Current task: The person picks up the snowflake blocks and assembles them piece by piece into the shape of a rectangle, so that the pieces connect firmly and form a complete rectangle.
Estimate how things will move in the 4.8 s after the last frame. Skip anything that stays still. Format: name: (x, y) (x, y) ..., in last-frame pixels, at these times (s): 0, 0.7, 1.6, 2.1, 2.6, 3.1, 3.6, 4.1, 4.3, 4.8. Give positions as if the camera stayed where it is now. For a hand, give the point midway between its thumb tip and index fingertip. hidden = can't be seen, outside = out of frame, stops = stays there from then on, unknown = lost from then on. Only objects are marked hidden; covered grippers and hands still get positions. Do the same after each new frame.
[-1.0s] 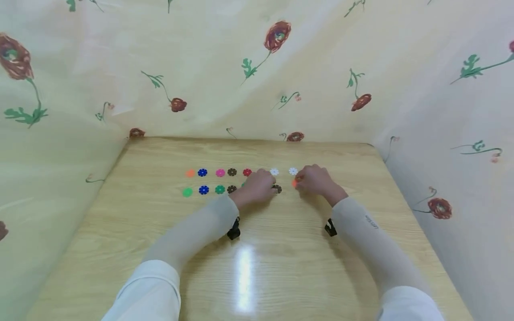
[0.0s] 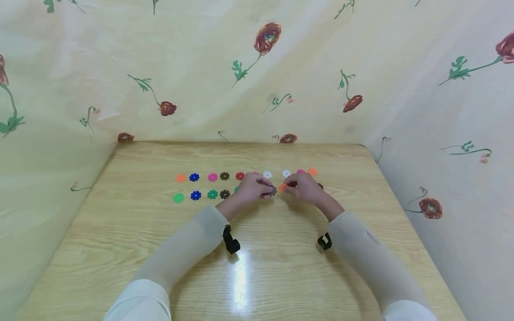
brown snowflake block: (272, 191) (262, 198) (261, 200) (265, 205) (260, 204) stops
orange snowflake block: (283, 187) (268, 194) (265, 196) (266, 197) (261, 197) stops
light green snowflake block: (305, 186) (305, 186) (305, 186) (305, 186) (305, 186) (301, 184) (271, 185) (266, 188) (264, 188) (260, 190)
left hand: (281, 189) (269, 194) (270, 196) (275, 204) (270, 204) stops
right hand: (291, 190) (277, 198) (274, 200) (275, 194) (314, 183) (309, 186) (279, 183) (275, 186) (273, 186) (270, 188)

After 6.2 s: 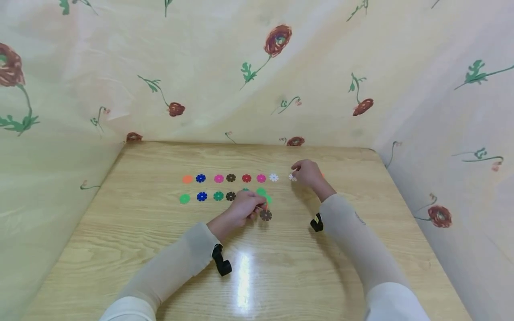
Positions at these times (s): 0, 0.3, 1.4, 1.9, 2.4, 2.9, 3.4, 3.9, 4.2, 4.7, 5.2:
white snowflake block: (292, 177) (291, 177) (272, 188) (271, 191) (269, 193) stops
pink snowflake block: (308, 177) (308, 177) (308, 177) (308, 177) (308, 177) (308, 177) (308, 177) (308, 177) (304, 178) (283, 185) (274, 188)
right hand: (299, 172) (301, 176) (282, 188) (281, 191) (279, 193) (276, 195) (282, 186) (316, 177) (313, 179) (292, 184) (282, 187)

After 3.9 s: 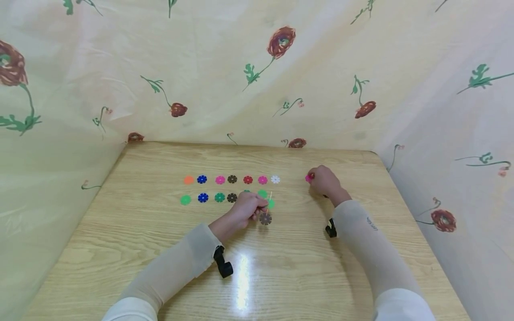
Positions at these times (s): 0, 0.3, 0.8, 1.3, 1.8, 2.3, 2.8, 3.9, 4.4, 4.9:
pink snowflake block: (309, 178) (305, 180) (285, 187) (275, 190) (275, 189) (274, 190) (272, 192) (272, 197) stops
right hand: (317, 179) (314, 181) (293, 186) (284, 188) (284, 187) (282, 188) (281, 192) (282, 194) stops

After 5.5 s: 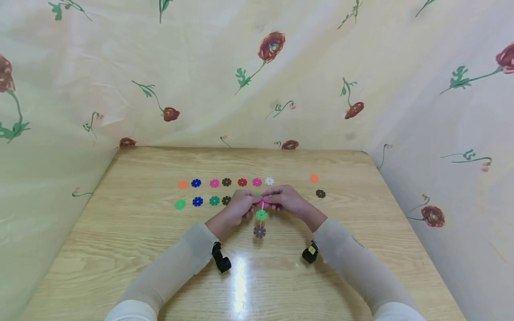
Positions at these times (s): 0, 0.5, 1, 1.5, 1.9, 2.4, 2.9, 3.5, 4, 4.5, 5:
brown snowflake block: (320, 193) (320, 193) (320, 193) (315, 194) (310, 195) (282, 191) (271, 197) (268, 200) stops
right hand: (272, 198) (302, 186) (330, 190) (323, 194) (318, 194) (291, 191) (279, 197) (279, 199) (277, 201) (323, 176) (319, 181)

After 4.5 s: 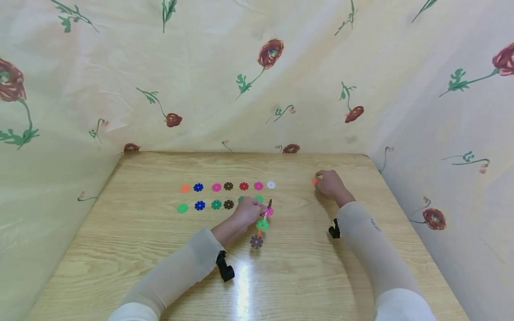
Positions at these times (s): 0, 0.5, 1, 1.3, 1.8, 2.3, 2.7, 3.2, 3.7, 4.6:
orange snowflake block: (315, 181) (311, 184) (298, 190) (287, 190) (273, 191) (270, 194) (269, 195) (269, 199) (268, 199) (265, 203)
right hand: (324, 179) (320, 184) (307, 189) (296, 189) (283, 191) (280, 193) (280, 195) (279, 197) (279, 198) (273, 201)

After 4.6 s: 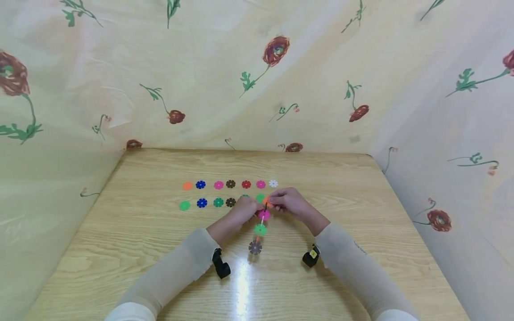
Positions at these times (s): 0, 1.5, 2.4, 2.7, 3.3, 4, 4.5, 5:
brown snowflake block: (255, 247) (240, 254) (251, 248) (252, 249) (254, 250) (255, 247) (253, 244) (252, 241)
orange snowflake block: (257, 239) (243, 244) (252, 239) (253, 240) (255, 241) (256, 238) (254, 235) (252, 232)
light green snowflake block: (260, 229) (246, 235) (252, 229) (253, 230) (255, 231) (256, 228) (254, 226) (252, 223)
white snowflake block: (262, 222) (249, 226) (252, 221) (254, 221) (256, 223) (256, 219) (255, 218) (252, 215)
pink snowflake block: (264, 215) (250, 219) (252, 213) (254, 213) (256, 215) (256, 212) (255, 210) (252, 208)
brown snowflake block: (265, 208) (253, 211) (253, 205) (254, 205) (256, 207) (256, 204) (254, 202) (251, 200)
orange snowflake block: (267, 202) (256, 205) (254, 199) (255, 200) (257, 201) (257, 199) (255, 196) (253, 195)
white snowflake block: (273, 183) (273, 183) (273, 183) (273, 183) (273, 183) (273, 183) (273, 184) (269, 195)
left hand: (272, 210) (263, 206) (260, 200) (261, 202) (264, 203) (264, 200) (262, 198) (259, 196)
right hand: (276, 200) (272, 196) (270, 199) (270, 202) (271, 203) (281, 182) (280, 186) (279, 194)

